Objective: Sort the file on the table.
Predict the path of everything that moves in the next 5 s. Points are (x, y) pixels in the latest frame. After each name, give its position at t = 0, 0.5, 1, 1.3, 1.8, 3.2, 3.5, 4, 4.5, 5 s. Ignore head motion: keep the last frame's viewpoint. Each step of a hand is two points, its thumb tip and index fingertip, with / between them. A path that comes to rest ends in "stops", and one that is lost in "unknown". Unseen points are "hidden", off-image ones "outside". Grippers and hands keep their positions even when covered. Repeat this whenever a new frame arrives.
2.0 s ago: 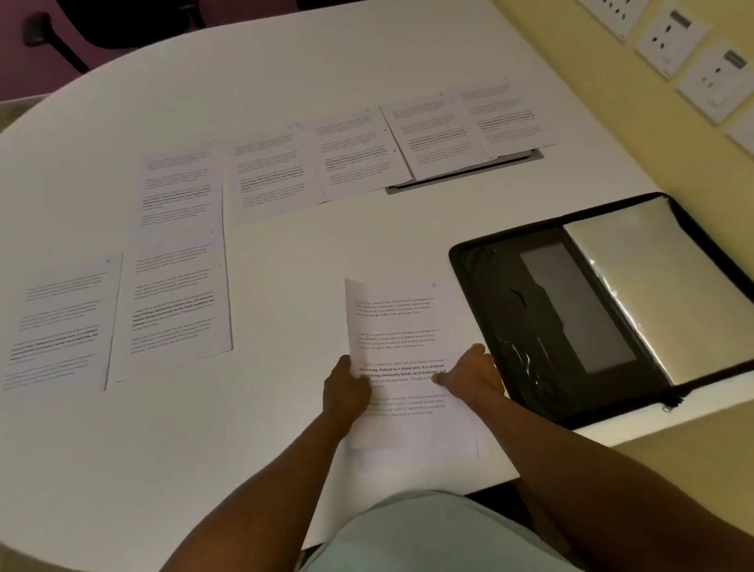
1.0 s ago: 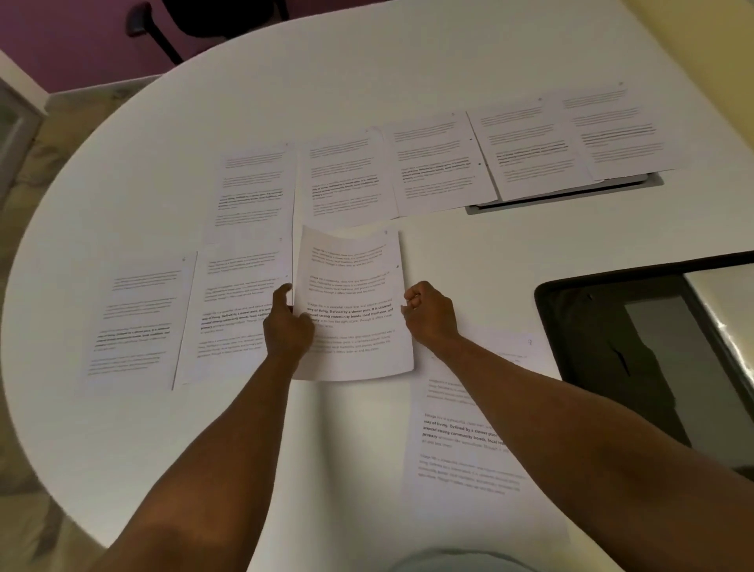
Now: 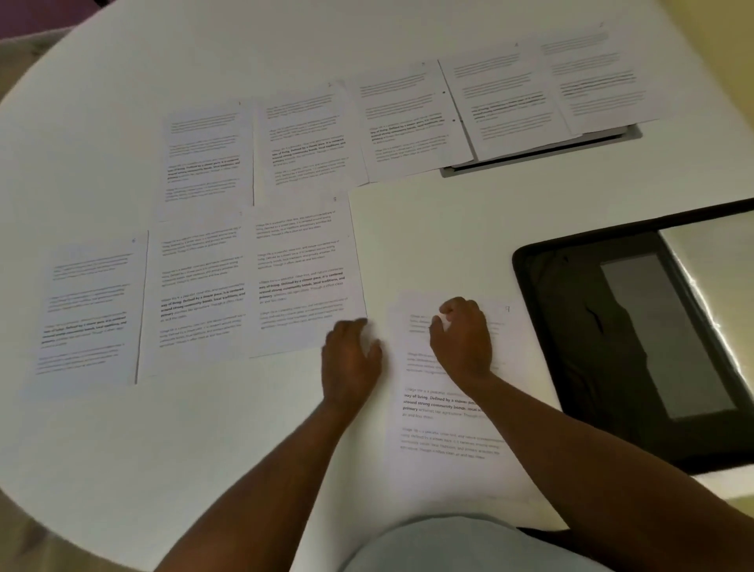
printed sheet numbered 9: (457, 399) (452, 393) (458, 386) (477, 353) (469, 359) (459, 340) (440, 349) (430, 349) (432, 308) (409, 250)
printed sheet numbered 10: hidden hidden hidden hidden hidden hidden (529, 393) (527, 372) (577, 252) (557, 216)
left hand: (378, 343)/(364, 324) (430, 382)/(386, 366) (398, 354)/(384, 355) (406, 351)/(410, 352) (399, 360)/(400, 350) (425, 336)/(422, 334) (407, 352)/(405, 336) (391, 360)/(390, 341) (396, 318)/(391, 300) (381, 252)/(379, 240)
right hand: (435, 319)/(440, 312) (489, 380)/(532, 372) (517, 362)/(518, 357) (536, 333)/(532, 327) (516, 340)/(514, 342) (513, 303)/(508, 308) (529, 328)/(531, 340) (523, 332)/(522, 331) (641, 244)/(636, 242) (612, 192)/(610, 194)

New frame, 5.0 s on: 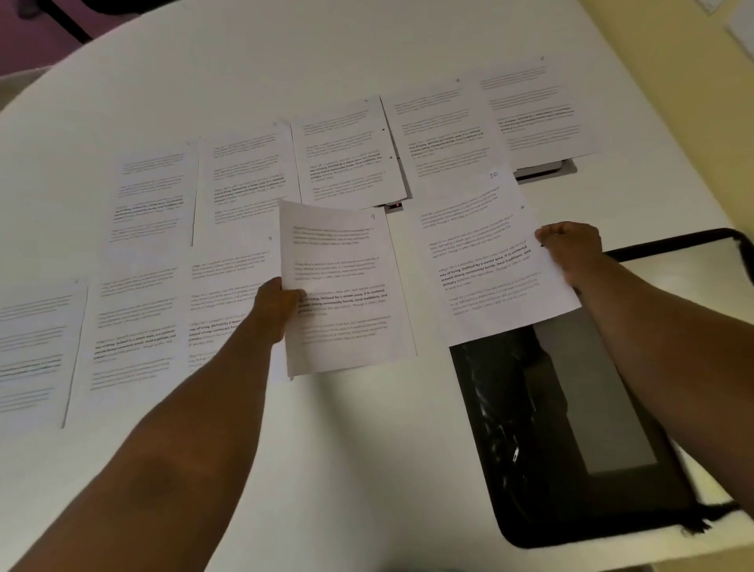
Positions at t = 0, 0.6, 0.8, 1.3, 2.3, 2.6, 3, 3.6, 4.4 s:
printed sheet numbered 10: (489, 254) (467, 260) (466, 259) (460, 256) stops
left hand: (304, 295)/(304, 282) (315, 295)/(290, 280) (317, 300)/(288, 281) (328, 361)/(309, 336) (423, 382)/(406, 338) (527, 448)/(513, 389) (548, 454)/(534, 397) (580, 428)/(553, 385) (539, 435)/(481, 434)
right hand: (535, 232)/(536, 233) (514, 231)/(530, 232) (510, 240)/(529, 233) (437, 334)/(452, 312) (474, 437)/(541, 366) (603, 553)/(700, 504) (638, 568)/(730, 529) (750, 517)/outside outside

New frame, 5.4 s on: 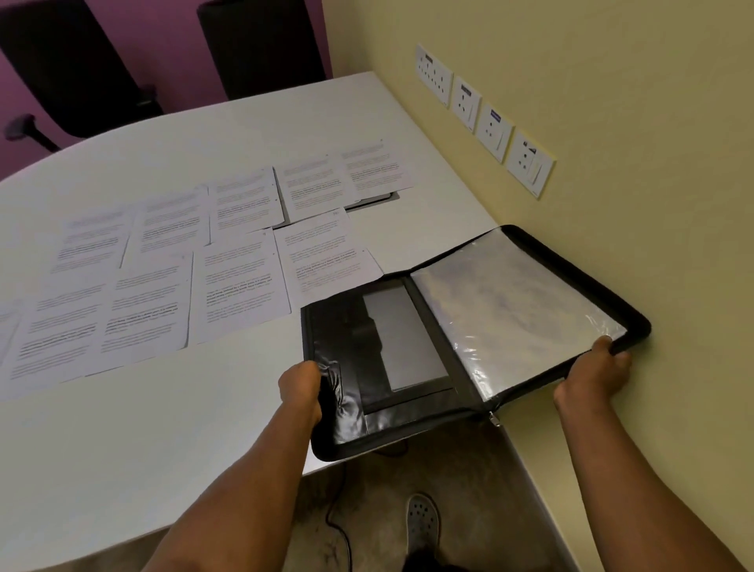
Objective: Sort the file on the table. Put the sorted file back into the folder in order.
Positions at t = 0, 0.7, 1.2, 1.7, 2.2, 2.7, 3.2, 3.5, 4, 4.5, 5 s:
printed sheet numbered 1: (92, 242) (92, 242) (92, 242) (92, 242) (92, 242) (92, 242) (92, 242) (92, 242) (92, 242) (90, 242) (74, 230)
black zip folder with clear sleeves: (451, 340) (393, 396) (261, 385) (275, 378) (272, 389) (273, 394) (280, 365) stops
left hand: (318, 377)/(318, 376) (224, 419)/(214, 428) (76, 440)/(86, 422) (120, 421)/(122, 403) (152, 418)/(138, 438) (152, 407)/(122, 431) (166, 329)/(149, 327) (139, 299)/(122, 296) (67, 257)/(42, 261) (70, 261)/(38, 272) (26, 247)/(27, 244)
right hand: (604, 340)/(597, 338) (597, 428)/(584, 420) (392, 404)/(397, 395) (400, 390)/(396, 391) (376, 341)/(385, 334) (365, 326)/(378, 313) (269, 293)/(281, 277) (201, 281)/(217, 260) (114, 250)/(130, 244) (105, 247)/(117, 245) (107, 233)/(106, 233)

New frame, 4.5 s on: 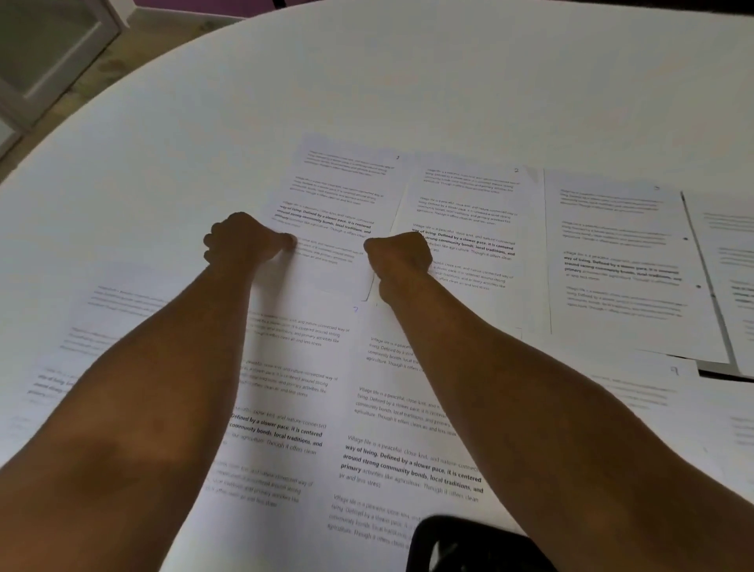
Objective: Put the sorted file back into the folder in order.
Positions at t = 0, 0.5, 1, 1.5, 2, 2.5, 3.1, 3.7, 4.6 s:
printed sheet numbered 1: (333, 215) (328, 194) (464, 290) (678, 538) outside outside outside outside outside
left hand: (297, 240)/(246, 235) (254, 207)/(254, 198) (357, 338)/(352, 318) outside outside outside outside outside outside
right hand: (364, 251)/(379, 250) (385, 233)/(381, 232) (555, 360)/(555, 360) outside outside outside outside outside outside

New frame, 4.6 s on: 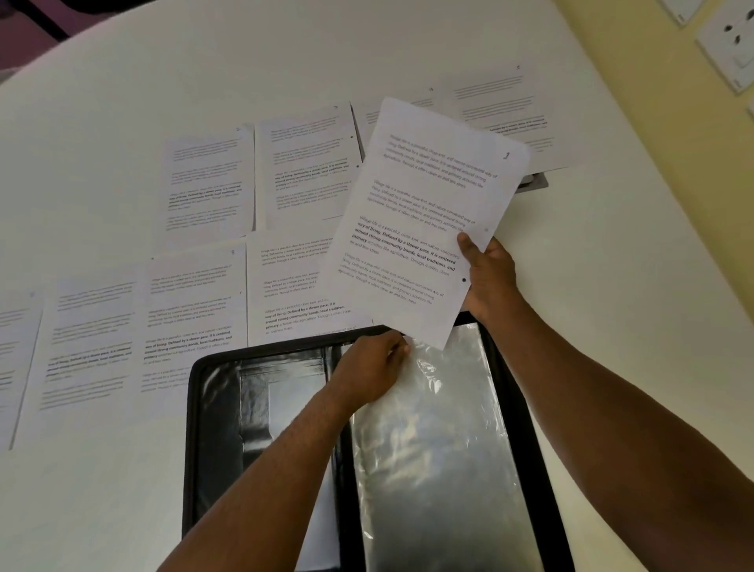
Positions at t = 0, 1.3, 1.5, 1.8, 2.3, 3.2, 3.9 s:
printed sheet numbered 1: (424, 222) (414, 240) (408, 258) (404, 264) (418, 228) (406, 232) (430, 246)
right hand: (457, 239)/(457, 231) (451, 254)/(448, 244) (448, 258)/(447, 250) (444, 256)/(444, 246) (454, 237)/(453, 228) (440, 252)/(441, 242) (463, 256)/(462, 249)

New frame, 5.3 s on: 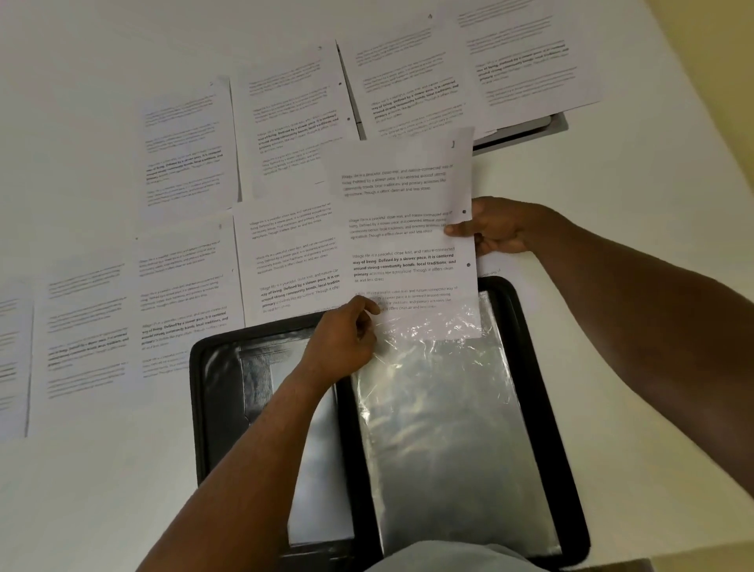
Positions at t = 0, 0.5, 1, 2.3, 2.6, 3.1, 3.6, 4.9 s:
printed sheet numbered 1: (404, 239) (411, 221) (407, 268) (432, 363) (437, 405) (447, 435) (452, 455) (286, 477)
left hand: (367, 331)/(377, 315) (360, 333)/(371, 315) (365, 324)/(378, 315) (395, 320)/(398, 324) (393, 321)/(396, 323) (394, 319)/(396, 323) (396, 370)/(380, 321) (219, 455)/(196, 417)
right hand: (446, 234)/(435, 223) (450, 222)/(440, 210) (444, 253)/(435, 251) (431, 262)/(422, 253) (434, 295)/(426, 294) (421, 293)/(436, 303) (476, 347)/(481, 324) (312, 444)/(302, 393)

